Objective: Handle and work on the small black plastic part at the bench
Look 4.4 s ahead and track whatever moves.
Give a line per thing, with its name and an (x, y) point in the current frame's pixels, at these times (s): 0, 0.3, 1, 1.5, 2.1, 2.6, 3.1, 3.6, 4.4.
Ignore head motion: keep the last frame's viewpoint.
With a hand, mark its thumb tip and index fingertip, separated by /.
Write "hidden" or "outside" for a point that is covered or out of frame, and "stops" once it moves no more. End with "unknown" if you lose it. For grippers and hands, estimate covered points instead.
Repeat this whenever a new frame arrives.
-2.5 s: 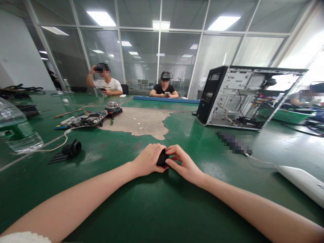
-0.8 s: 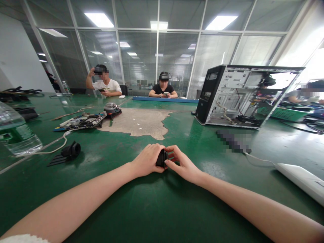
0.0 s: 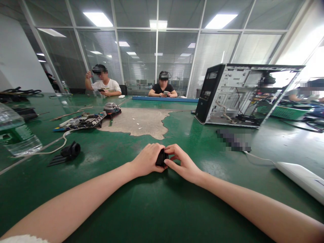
right hand: (167, 162)/(165, 155) (166, 161)/(164, 152) (168, 152)/(169, 149) (164, 160)/(168, 156) (165, 163)/(167, 156) (165, 158)/(166, 155) (166, 158)/(166, 154) (165, 159)/(166, 154) (165, 164)/(168, 155)

